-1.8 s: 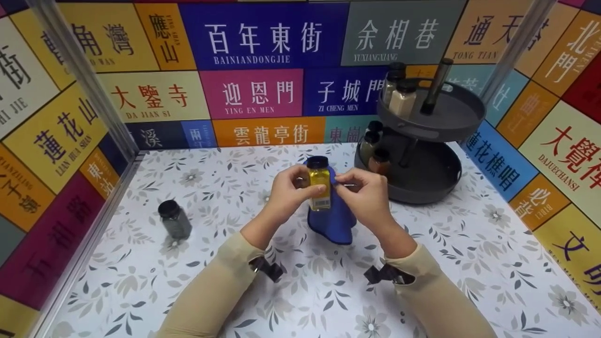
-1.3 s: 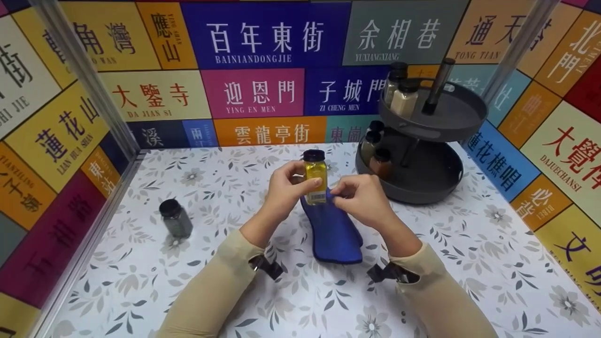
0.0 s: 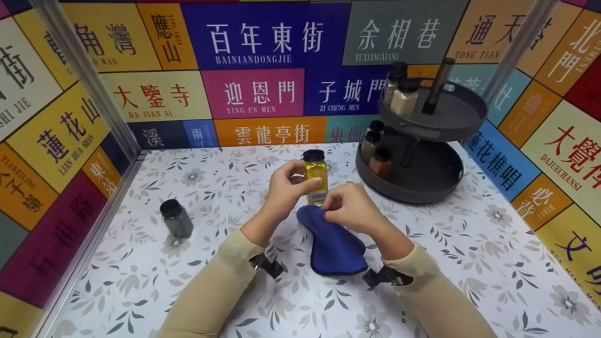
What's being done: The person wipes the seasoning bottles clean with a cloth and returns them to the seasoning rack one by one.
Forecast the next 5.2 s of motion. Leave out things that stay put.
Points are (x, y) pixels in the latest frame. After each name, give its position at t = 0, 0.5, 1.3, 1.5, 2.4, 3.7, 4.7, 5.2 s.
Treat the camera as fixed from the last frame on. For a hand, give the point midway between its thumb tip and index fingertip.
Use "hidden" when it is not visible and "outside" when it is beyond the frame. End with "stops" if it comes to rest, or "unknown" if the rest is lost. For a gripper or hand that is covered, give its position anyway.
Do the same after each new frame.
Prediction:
yellow seasoning bottle with black cap: (316, 176) (322, 181) (306, 169) (308, 169) (309, 170) (319, 180) (363, 162) (380, 156)
blue cloth with black edging: (333, 244) (340, 227) (324, 216) (328, 211) (327, 214) (342, 223) stops
left hand: (322, 169) (329, 175) (314, 161) (313, 161) (314, 166) (325, 172) (367, 160) (386, 152)
right hand: (332, 208) (346, 186) (341, 179) (345, 174) (343, 178) (374, 180) (412, 187) (408, 186)

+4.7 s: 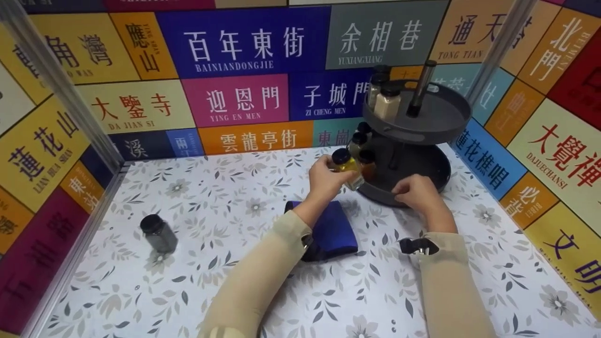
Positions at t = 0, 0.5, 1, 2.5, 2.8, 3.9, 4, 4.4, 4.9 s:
yellow seasoning bottle with black cap: (348, 168) (369, 159) (371, 163) (369, 171) stops
blue cloth with black edging: (329, 230) (329, 230) (329, 230) (329, 230) (321, 231) (318, 232) (317, 232) (317, 217) (327, 202)
dark green seasoning bottle with black cap: (159, 235) (159, 235) (159, 235) (159, 235) (159, 235) (165, 226) (172, 220) (236, 195) (300, 187)
left hand: (353, 166) (372, 156) (374, 161) (279, 196) (228, 204) (175, 219) (182, 214) (242, 188) (306, 185)
right hand: (400, 191) (396, 190) (392, 190) (345, 197) (342, 204) (336, 200) (335, 199) (333, 184) (340, 173)

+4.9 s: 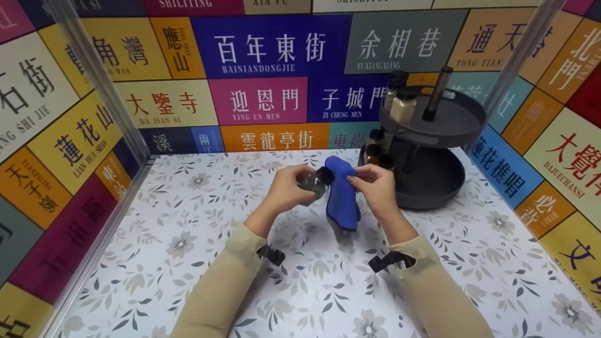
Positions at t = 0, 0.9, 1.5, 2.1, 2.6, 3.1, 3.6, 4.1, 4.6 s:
blue cloth with black edging: (342, 195) (342, 206) (346, 211) (349, 212) (347, 211) (349, 212) (353, 213) (349, 212) (356, 215)
dark green seasoning bottle with black cap: (316, 183) (319, 187) (325, 191) (317, 185) (326, 191) (317, 183) (326, 193) (320, 185) (323, 190)
left hand: (322, 181) (330, 184) (334, 189) (331, 183) (335, 188) (330, 181) (337, 190) (333, 182) (336, 187)

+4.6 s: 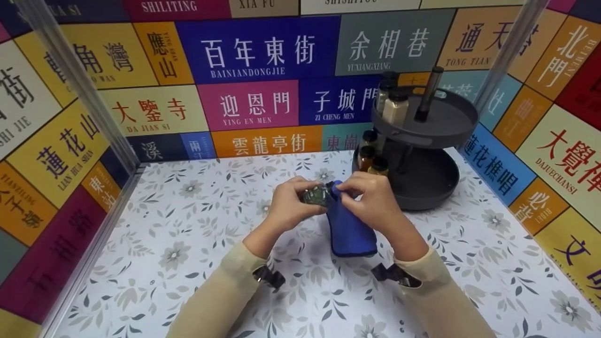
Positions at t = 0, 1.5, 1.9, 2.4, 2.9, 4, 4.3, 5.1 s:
blue cloth with black edging: (350, 224) (351, 220) (336, 208) (331, 215) (325, 228) (326, 223) (321, 228) (339, 207)
left hand: (330, 191) (333, 195) (328, 183) (324, 182) (322, 178) (322, 179) (321, 178) (331, 185)
right hand: (346, 186) (346, 178) (347, 170) (336, 182) (331, 191) (333, 185) (330, 190) (346, 173)

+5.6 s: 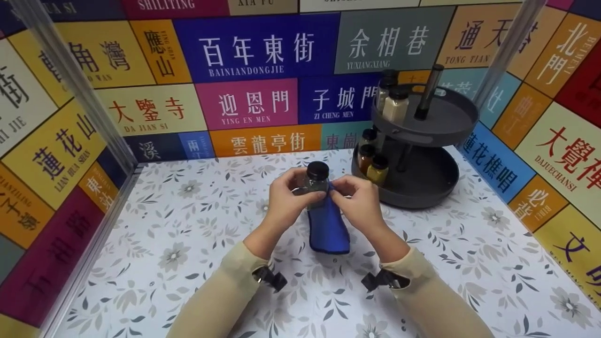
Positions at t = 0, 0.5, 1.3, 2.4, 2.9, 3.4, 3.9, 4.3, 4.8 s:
blue cloth with black edging: (328, 223) (332, 226) (331, 225) (340, 218) (332, 226) (337, 209) (346, 202) (343, 205) (334, 212)
dark green seasoning bottle with black cap: (317, 184) (319, 185) (318, 184) (323, 190) (320, 188) (310, 195) (301, 202) (308, 204) (316, 191)
left hand: (324, 177) (327, 179) (326, 178) (331, 183) (329, 181) (317, 190) (307, 197) (311, 201) (319, 187)
right hand: (335, 184) (338, 184) (336, 184) (343, 178) (338, 184) (349, 174) (359, 168) (355, 170) (343, 175)

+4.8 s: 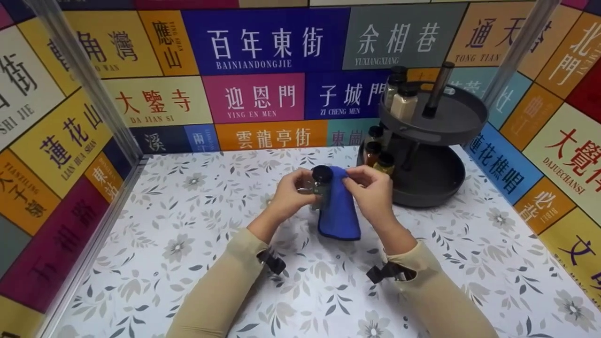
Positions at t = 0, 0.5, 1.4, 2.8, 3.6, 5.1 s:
blue cloth with black edging: (339, 207) (331, 222) (342, 215) (338, 223) (349, 210) (345, 221)
right hand: (350, 171) (338, 183) (346, 176) (341, 182) (350, 171) (347, 177)

